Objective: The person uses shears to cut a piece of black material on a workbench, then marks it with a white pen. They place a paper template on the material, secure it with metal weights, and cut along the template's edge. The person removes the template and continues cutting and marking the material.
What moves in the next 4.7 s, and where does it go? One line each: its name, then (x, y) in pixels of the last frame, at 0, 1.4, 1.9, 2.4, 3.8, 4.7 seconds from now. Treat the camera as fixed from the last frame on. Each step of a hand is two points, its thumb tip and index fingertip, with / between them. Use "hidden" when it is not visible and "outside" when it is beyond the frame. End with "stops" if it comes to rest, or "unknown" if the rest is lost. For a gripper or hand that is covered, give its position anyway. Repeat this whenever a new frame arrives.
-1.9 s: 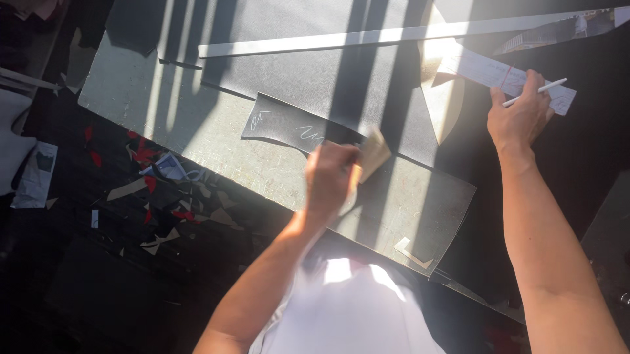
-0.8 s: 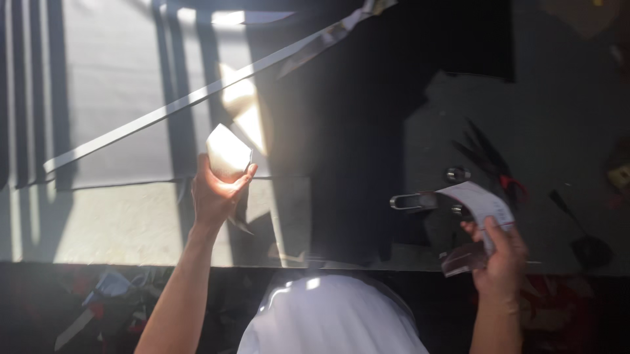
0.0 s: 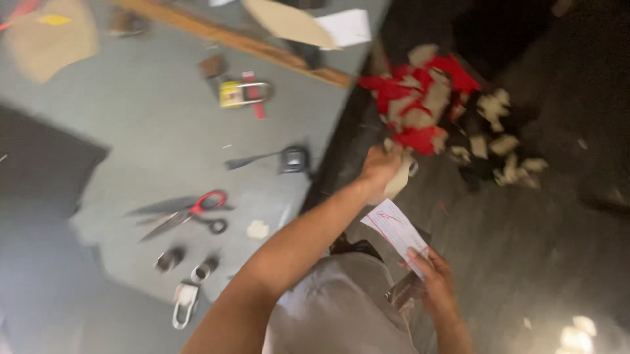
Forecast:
white paper templates with red writing: (402, 241) outside outside outside hidden hidden
white pen: hidden hidden hidden outside hidden (219, 185)
silver padlock with long shackle: (184, 305) (184, 305) (184, 305) (184, 305) (184, 305) (204, 208)
left hand: (400, 136)/(391, 146) (202, 224)/(202, 221) (232, 243)/(228, 241) (239, 247)/(233, 243) (195, 257)/(191, 252) outside
right hand: (410, 253)/(405, 244) outside outside outside unknown

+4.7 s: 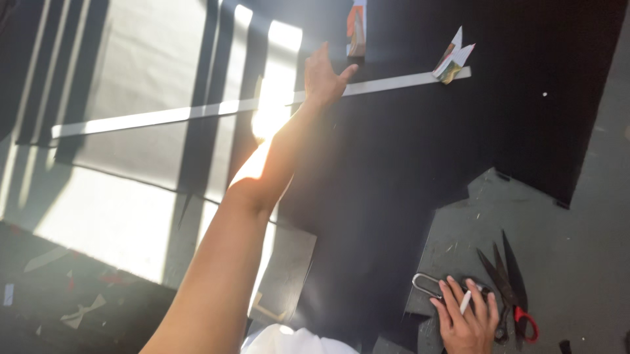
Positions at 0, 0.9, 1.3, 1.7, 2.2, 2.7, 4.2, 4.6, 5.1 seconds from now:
white pen: (466, 301) (437, 299) (419, 331) outside outside (434, 316) (425, 340) stops
leaf-shaped printed paper template: (356, 29) (355, 253) (348, 317) (332, 307) (351, 286) (404, 284) (405, 262) (401, 265) (400, 261)
silver padlock with long shackle: (435, 288) (490, 279) stops
left hand: (353, 67)/(328, 39) (342, 245)/(364, 244) (321, 292)/(339, 291) (294, 292)/(300, 290) (332, 270)/(329, 259) (404, 284)/(408, 275) (386, 303)/(410, 256) (391, 285)/(405, 248) (396, 261)/(413, 219)
right hand: (432, 302)/(442, 285) (409, 298)/(419, 277) (392, 347)/(393, 321) outside/(452, 342) outside/(479, 349) (400, 319)/(412, 298) (385, 323)/(398, 333) stops

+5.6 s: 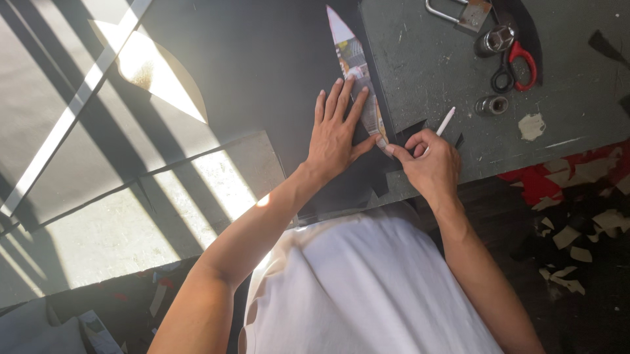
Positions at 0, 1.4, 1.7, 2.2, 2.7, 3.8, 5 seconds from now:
white pen: (439, 132) (448, 124) stops
left hand: (380, 140)/(366, 89) (382, 149)/(359, 79) stops
right hand: (388, 150)/(410, 150) (405, 135)/(414, 139) stops

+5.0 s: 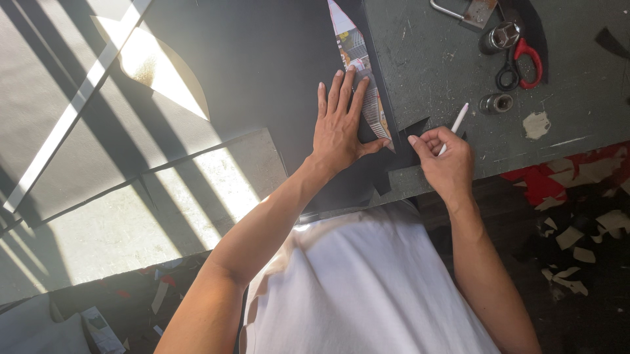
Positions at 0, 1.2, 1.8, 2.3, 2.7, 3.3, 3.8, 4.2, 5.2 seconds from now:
white pen: (454, 129) (478, 98) (545, 30) (412, 31) (473, 16) (534, 95) (519, 82) (500, 91) (552, 72)
long metal ruler: (100, 67) (100, 67) (100, 67) (100, 67) (100, 67) (100, 67) (100, 67) (100, 67) (302, 102)
large metal socket: (500, 37) (500, 37) (497, 38) (374, 51) (358, 50) stops
small metal socket: (497, 102) (419, 101) (377, 109) stops
left hand: (388, 153)/(363, 79) (384, 149)/(361, 77) (355, 102)/(356, 64) (332, 68)/(347, 28) outside (153, 9)/outside (333, 103)/(337, 88) (198, 9)/outside (320, 108)/(362, 72)
right hand: (411, 139)/(419, 144) (425, 114)/(431, 92) (483, 60)/(508, 20) (377, 68)/(378, 32) (422, 47)/(428, 16) (501, 109)/(497, 92) (497, 101)/(489, 91) (493, 105)/(488, 91) (517, 83)/(525, 56)

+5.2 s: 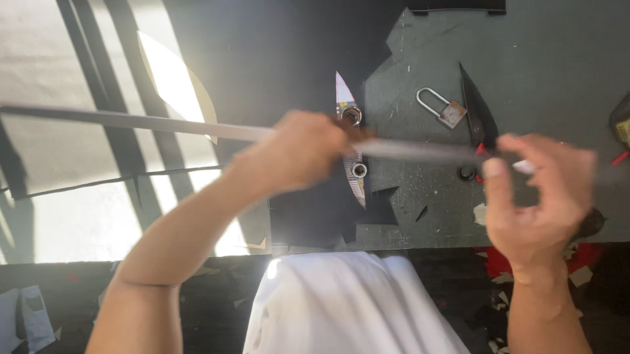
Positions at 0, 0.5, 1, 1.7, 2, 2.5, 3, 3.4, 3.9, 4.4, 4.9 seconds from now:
white pen: (525, 167) (437, 291) (409, 292) (409, 288) (407, 288) (405, 287) (411, 278) (405, 222) (392, 203) (402, 250) (427, 276)
long metal ruler: (315, 142) (416, 172) (393, 184) (393, 177) (393, 178) (391, 177) (391, 174) (389, 163) (389, 163) (389, 163) (404, 156)
left hand: (329, 151)/(372, 129) (433, 94)/(442, 75) (374, 69)/(368, 67) (376, 73)/(363, 72) (379, 78)/(367, 70) (379, 76)/(368, 73) (382, 91)/(366, 77) (382, 98)/(362, 83) (385, 99)/(364, 83) (387, 96)/(366, 83) unknown
right hand: (497, 169)/(506, 150) (417, 274)/(422, 272) (390, 280)/(394, 279) (389, 279)/(393, 278) (387, 279)/(391, 277) (385, 279)/(389, 278) (395, 277)/(406, 270) (393, 232)/(402, 221) (382, 208)/(386, 193) (397, 259)/(401, 245) (410, 274)/(418, 263)

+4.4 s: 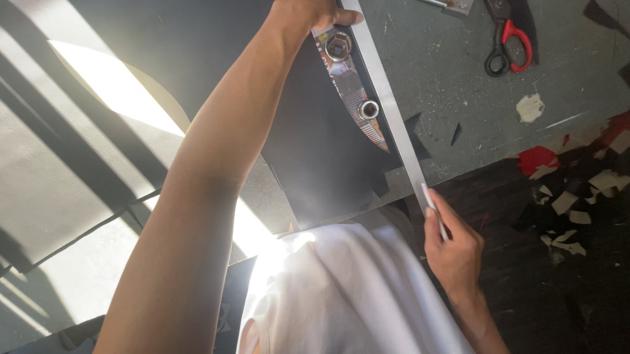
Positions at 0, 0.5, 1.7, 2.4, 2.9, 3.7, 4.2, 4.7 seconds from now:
white pen: (434, 211) (472, 223) (559, 27) stops
long metal ruler: (390, 106) (406, 95) (595, 119) stops
shears with red and black handles: (505, 29) (505, 29) (524, 37) (518, 88) (430, 232) (423, 222) (421, 220) (416, 211)
right hand: (432, 212)/(432, 195) (451, 219)/(458, 203) (519, 89)/(530, 60) (512, 159)/(523, 119) (440, 275)/(436, 260) (417, 266)/(422, 250) (417, 265)/(422, 253) (410, 252)/(415, 237)

